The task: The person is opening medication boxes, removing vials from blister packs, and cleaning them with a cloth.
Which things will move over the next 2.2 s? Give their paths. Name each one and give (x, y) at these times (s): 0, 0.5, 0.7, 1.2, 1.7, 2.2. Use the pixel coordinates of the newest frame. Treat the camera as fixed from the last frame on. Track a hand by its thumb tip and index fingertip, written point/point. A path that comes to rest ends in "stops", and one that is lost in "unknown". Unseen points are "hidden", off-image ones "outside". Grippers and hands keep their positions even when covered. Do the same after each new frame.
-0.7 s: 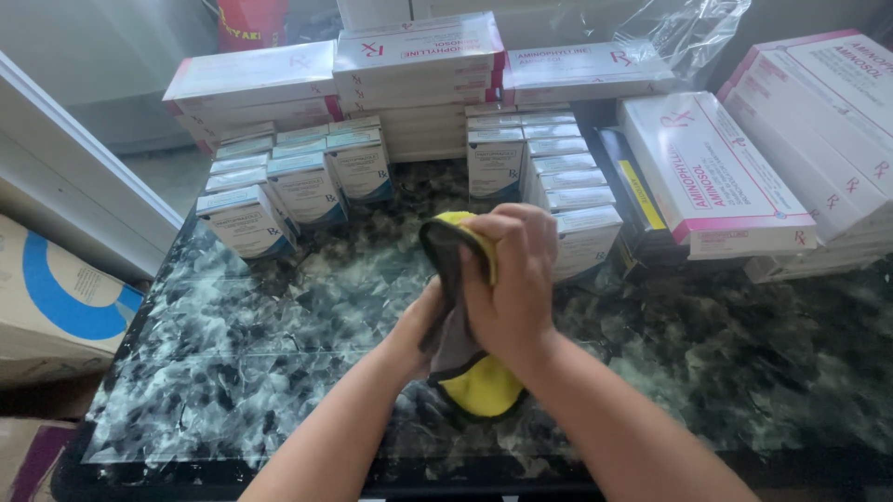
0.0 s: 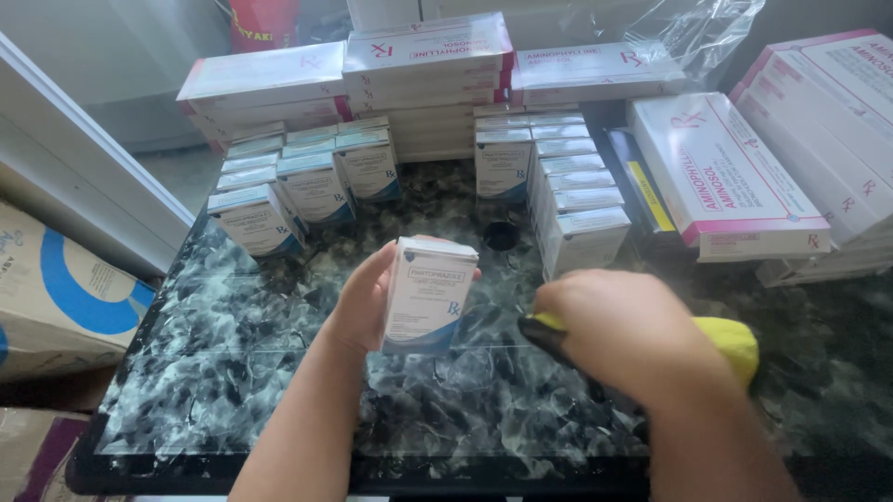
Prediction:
yellow and gray cloth: (684, 349) (592, 373) stops
small white and blue medication box in clear wrap: (428, 296) (427, 333) (426, 337) (422, 349) stops
left hand: (395, 241)/(451, 242) (416, 326)/(450, 302) (419, 330)/(454, 304) (424, 327)/(454, 320) (424, 326)/(454, 325) (431, 322)/(453, 324)
right hand: (572, 334)/(537, 305) (478, 318)/(467, 301) (474, 323)/(466, 310) (463, 337)/(468, 327) (470, 340)/(463, 326) (466, 330)/(462, 311)

